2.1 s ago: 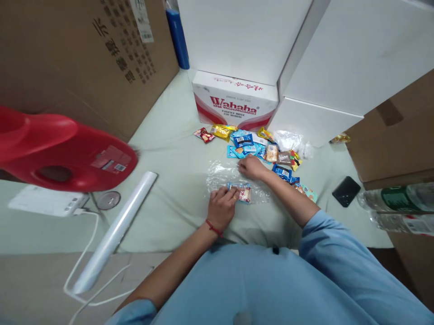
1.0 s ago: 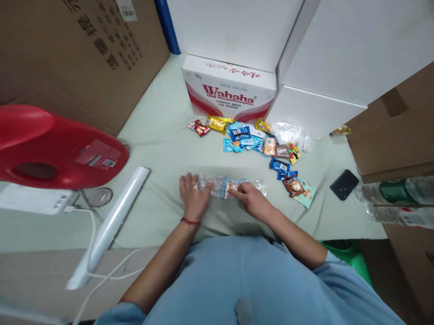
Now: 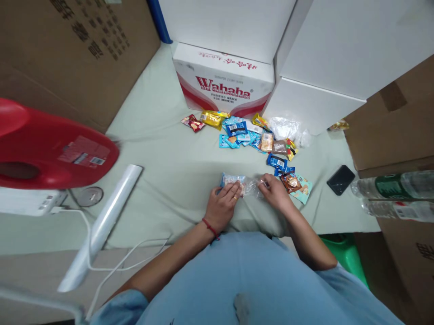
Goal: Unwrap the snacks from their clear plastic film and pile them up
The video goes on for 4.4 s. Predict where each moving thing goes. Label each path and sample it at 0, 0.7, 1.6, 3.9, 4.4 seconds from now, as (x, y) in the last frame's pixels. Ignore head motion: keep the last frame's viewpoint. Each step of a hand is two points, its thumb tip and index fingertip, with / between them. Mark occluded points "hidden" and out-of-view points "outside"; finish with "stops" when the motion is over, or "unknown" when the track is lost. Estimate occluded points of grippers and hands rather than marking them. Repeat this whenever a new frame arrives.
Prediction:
light blue snack packet: (233, 183) (223, 185) (270, 175) (344, 126) (344, 126)
clear plastic film: (247, 187) (223, 185) (270, 175) (344, 126) (344, 126)
left hand: (234, 197)/(245, 187) (205, 204)/(216, 187) (246, 188)/(242, 179) (203, 214)/(209, 199) (226, 184)/(228, 182)
right hand: (257, 184)/(258, 185) (223, 176)/(224, 178) (274, 179)/(270, 175) (316, 135)/(314, 132) (276, 163)/(275, 164)

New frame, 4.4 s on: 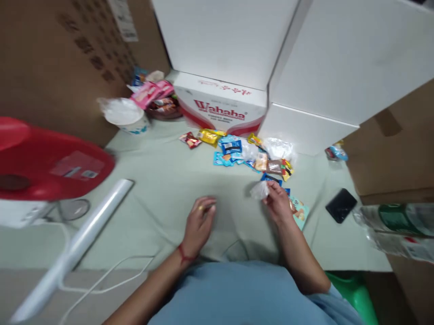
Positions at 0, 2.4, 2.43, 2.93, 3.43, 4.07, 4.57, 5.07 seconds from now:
pink plastic bowl: (165, 107) (277, 179) (280, 182) (361, 161) (341, 157) (329, 147) (341, 145) (341, 145)
white paper cup: (129, 117) (129, 117) (129, 117) (129, 117) (129, 117) (129, 117) (128, 140) (135, 153)
left hand: (211, 205)/(215, 202) (241, 178)/(242, 182) (241, 178)/(242, 182) (248, 186)/(251, 188) (224, 191)/(221, 192) (133, 175)/(118, 171) (140, 135)/(127, 131) (160, 140)/(142, 142)
right hand: (266, 184)/(265, 185) (317, 221)/(295, 203) (317, 230)/(298, 210) (349, 197)/(347, 196) (335, 179)/(336, 181) (333, 155)/(336, 155) (338, 165)/(341, 163) unknown

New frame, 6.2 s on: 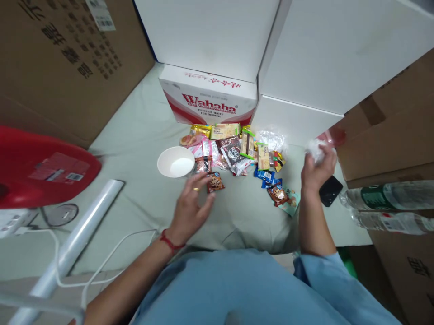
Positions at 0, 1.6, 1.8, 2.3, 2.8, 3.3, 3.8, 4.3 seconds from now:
clear plastic film: (315, 150) hidden (252, 186) (218, 202) (226, 196) (235, 204) (229, 202) (222, 205)
left hand: (215, 194)/(213, 177) (213, 210)/(214, 207) (222, 203)/(220, 198) (210, 201)/(210, 204) (217, 201)/(213, 186) (222, 214)/(221, 213) (218, 215)/(214, 203) (217, 205)/(217, 208)

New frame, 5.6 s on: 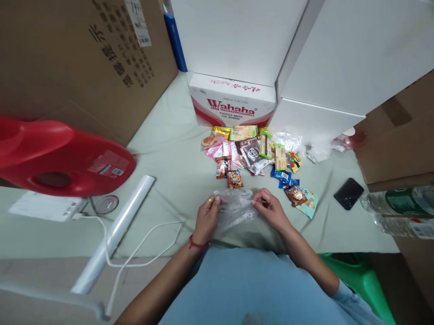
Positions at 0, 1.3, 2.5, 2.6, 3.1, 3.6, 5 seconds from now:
clear plastic film: (235, 209) (234, 224) (243, 226) (246, 228) (258, 227) hidden (237, 226)
silver snack packet: (258, 165) (258, 165) (258, 165) (258, 165) (258, 165) (261, 165) (245, 211)
left hand: (221, 196)/(225, 203) (206, 217)/(202, 226) (217, 224)/(215, 204) (214, 221)/(211, 204) (240, 218)/(243, 208) unknown
right hand: (250, 201)/(253, 204) (257, 213)/(260, 222) (266, 197)/(267, 204) (272, 199)/(274, 203) (275, 199)/(277, 200) (270, 176)/(266, 172) (255, 228)/(253, 216)

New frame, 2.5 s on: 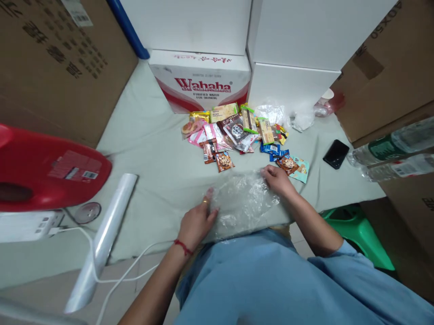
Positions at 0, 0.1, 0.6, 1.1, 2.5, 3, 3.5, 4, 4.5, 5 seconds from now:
clear plastic film: (241, 202) (244, 203) (254, 198) hidden (234, 203) (234, 203) (234, 203) (237, 202) (232, 187) (239, 187)
silver snack packet: (245, 143) (245, 143) (245, 143) (248, 142) (240, 188) (240, 190) (232, 195) (237, 194) stops
left hand: (215, 208)/(210, 190) (211, 206)/(205, 191) (236, 196)/(238, 186) unknown
right hand: (259, 171)/(261, 178) (265, 173)/(268, 177) (267, 171)/(270, 172) (259, 150)/(254, 147) (253, 201)/(248, 191) (253, 197)/(245, 185) (239, 203)/(236, 186) (269, 221)/(265, 220) (262, 181)/(267, 185) (235, 171)/(233, 162)

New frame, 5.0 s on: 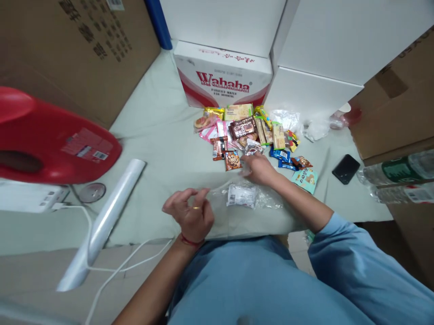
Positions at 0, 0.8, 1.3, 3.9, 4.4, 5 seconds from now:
clear plastic film: (244, 188) (242, 191) (251, 197) hidden hidden hidden
clear plastic film: (337, 121) (337, 121) (337, 121) (337, 121) (335, 117) (309, 145)
left hand: (204, 199)/(206, 187) (221, 179)/(220, 180) (234, 195)/(244, 192) unknown
right hand: (242, 172)/(241, 162) (243, 184)/(239, 183) (240, 214)/(231, 203) (350, 111)/(351, 115) (331, 129)/(328, 128) (307, 157)/(306, 163)

